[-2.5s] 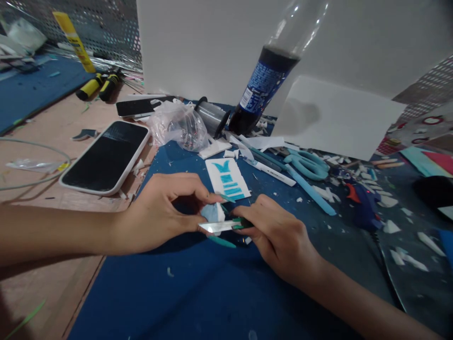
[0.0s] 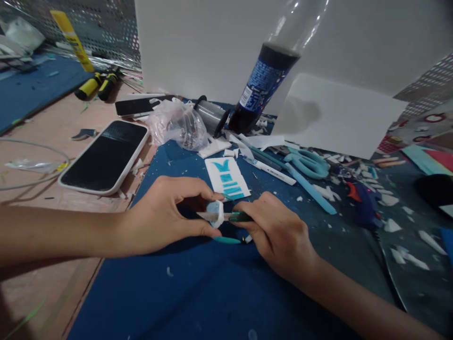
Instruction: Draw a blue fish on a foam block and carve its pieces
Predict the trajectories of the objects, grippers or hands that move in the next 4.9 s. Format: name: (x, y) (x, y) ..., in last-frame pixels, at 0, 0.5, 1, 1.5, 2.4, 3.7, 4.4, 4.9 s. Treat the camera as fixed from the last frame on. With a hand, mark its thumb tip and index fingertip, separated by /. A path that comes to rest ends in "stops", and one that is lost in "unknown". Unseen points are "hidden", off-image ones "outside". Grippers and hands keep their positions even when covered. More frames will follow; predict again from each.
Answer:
green-handled craft knife: (238, 216) (243, 214) (242, 215) (238, 218) (238, 214) (259, 217) (264, 200) (244, 223)
left hand: (223, 232)/(221, 211) (224, 230)/(219, 205) (223, 232)/(217, 206) (231, 238)/(219, 213) (224, 239)/(220, 218) (216, 217)/(232, 196) (225, 225)/(234, 199) (229, 237)/(228, 201)
right hand: (245, 207)/(234, 217) (242, 206)/(237, 217) (244, 205)/(237, 220) (244, 208)/(234, 221) (242, 207)/(230, 217) (234, 216)/(242, 233) (266, 198)/(255, 221) (249, 221)/(221, 212)

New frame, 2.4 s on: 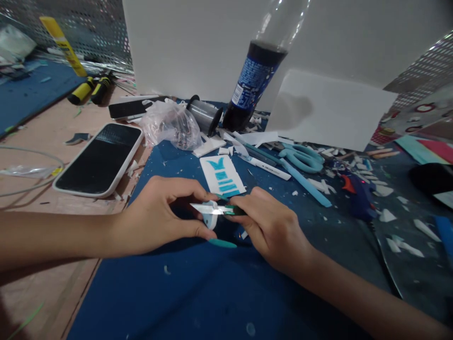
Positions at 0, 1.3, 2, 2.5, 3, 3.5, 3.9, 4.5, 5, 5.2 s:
small blue foam fish head: (210, 216) (212, 209) (212, 208) (210, 209) (208, 210) stops
green-handled craft knife: (233, 211) (253, 212) (256, 195) (238, 218) (233, 223) (230, 223) (228, 223) (235, 222) stops
left hand: (219, 235)/(214, 215) (211, 214)/(227, 193) (220, 221)/(228, 195) (223, 233)/(222, 198) (224, 234)/(214, 203) (227, 232)/(208, 208) (228, 236)/(210, 211) (227, 228)/(199, 212) (227, 234)/(205, 211) (227, 233)/(204, 211)
right hand: (236, 203)/(226, 214) (229, 212)/(237, 228) (257, 192)/(249, 217) (241, 216)/(215, 209) (236, 215)/(232, 229) (235, 210)/(233, 229) (233, 209)/(228, 227) (245, 215)/(227, 225) (242, 214)/(231, 228) (241, 214)/(233, 229)

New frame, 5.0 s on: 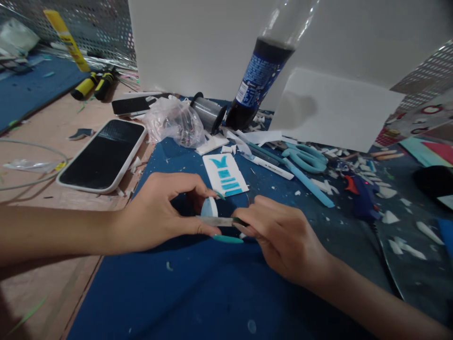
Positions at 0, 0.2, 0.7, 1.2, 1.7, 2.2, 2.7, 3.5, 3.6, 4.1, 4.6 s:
small blue foam fish head: (209, 209) (209, 209) (209, 208) (209, 209) (210, 220) (206, 205) (204, 206) (208, 203) (208, 203) (208, 206) (209, 208)
green-handled craft knife: (237, 222) (236, 222) (234, 220) (232, 220) (234, 211) (250, 194) (238, 215) (235, 217) stops
left hand: (230, 231)/(208, 209) (231, 230)/(207, 208) (230, 227)/(208, 209) (227, 228)/(210, 210) (224, 232)/(216, 210) (227, 219)/(210, 201) (232, 229)/(204, 202) (225, 213)/(212, 200) (226, 213)/(209, 202) (225, 221)/(211, 207) (227, 220)/(210, 206)
right hand: (246, 212)/(234, 226) (245, 212)/(236, 227) (245, 207)/(239, 229) (246, 207)/(238, 234) (244, 204)/(231, 219) (244, 198)/(243, 213) (233, 211)/(217, 214) (245, 208)/(231, 221) (243, 207)/(231, 222) (239, 205)/(230, 219) (238, 203)/(231, 216)

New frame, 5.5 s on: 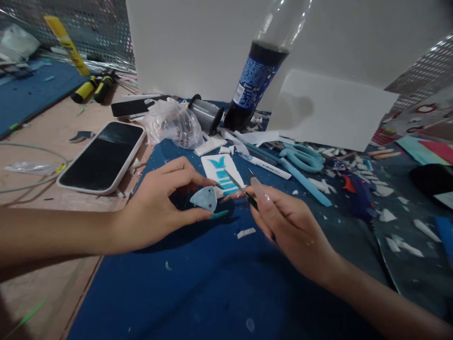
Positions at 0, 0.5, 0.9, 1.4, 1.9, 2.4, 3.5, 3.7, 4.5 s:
small blue foam fish head: (205, 198) (205, 205) (203, 213) (198, 221) (199, 224) (208, 213) (213, 205) (213, 205) (215, 200)
green-handled craft knife: (251, 200) (243, 208) (247, 207) (236, 222) (236, 222) (245, 206) (254, 203) (251, 212) (257, 201)
left hand: (213, 203)/(213, 190) (225, 227)/(194, 198) (214, 232)/(189, 205) (219, 251)/(191, 214) (220, 266)/(193, 217) (222, 251)/(201, 206) (221, 229)/(217, 190) (225, 220)/(220, 194) (209, 200)/(223, 185)
right hand: (251, 182)/(240, 210) (214, 222)/(207, 218) (214, 227)/(203, 213) (203, 240)/(195, 222) (201, 230)/(198, 223) (213, 216)/(218, 216) (225, 215)/(224, 211) (222, 219)/(222, 214) (236, 200)/(235, 199)

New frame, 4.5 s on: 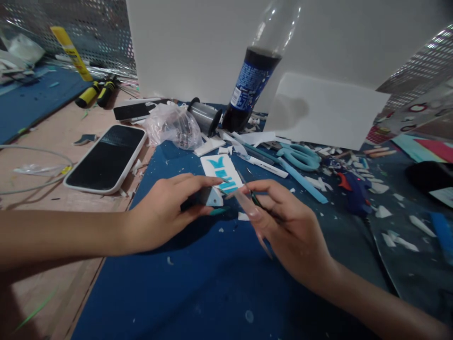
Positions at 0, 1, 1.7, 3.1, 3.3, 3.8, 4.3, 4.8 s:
small blue foam fish head: (214, 198) (209, 202) (211, 206) (209, 208) (210, 207) (206, 207) (211, 206) (213, 213)
green-handled craft knife: (253, 197) (231, 210) (228, 211) (243, 198) (240, 203) (235, 197) (232, 212) (228, 214)
left hand: (208, 198)/(222, 184) (211, 207)/(221, 193) (212, 205)/(224, 204) (214, 207)/(224, 194) (221, 209)/(222, 193) (219, 215)/(195, 210) (221, 211)/(219, 197) (218, 213)/(225, 202)
right hand: (234, 196)/(233, 197) (229, 207)/(228, 217) (223, 210)/(227, 219) (242, 200)/(233, 206) (242, 204)/(233, 211) (234, 195)/(225, 214) (233, 205)/(231, 216) (229, 210)/(229, 221)

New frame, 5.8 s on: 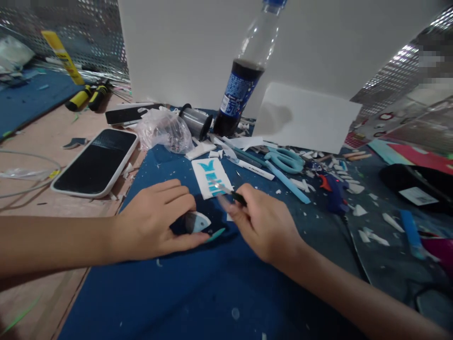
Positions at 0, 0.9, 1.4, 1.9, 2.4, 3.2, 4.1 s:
small blue foam fish head: (199, 222) (200, 206) stops
green-handled craft knife: (239, 197) (260, 181) (279, 194) stops
light blue marker: (288, 183) (288, 183) (279, 172) (289, 143) (256, 164) (274, 174) (275, 180)
left hand: (213, 227)/(190, 220) (202, 205)/(183, 212) (207, 219)/(190, 204) (207, 226)/(184, 207) (205, 212)/(194, 202) (205, 219)/(203, 199) (209, 225)/(204, 196)
right hand: (224, 196)/(238, 208) (248, 187)/(255, 185) (278, 175)/(289, 165) (282, 155)/(271, 146) (255, 170)/(241, 175) (272, 158)/(261, 144) (242, 145)/(243, 143)

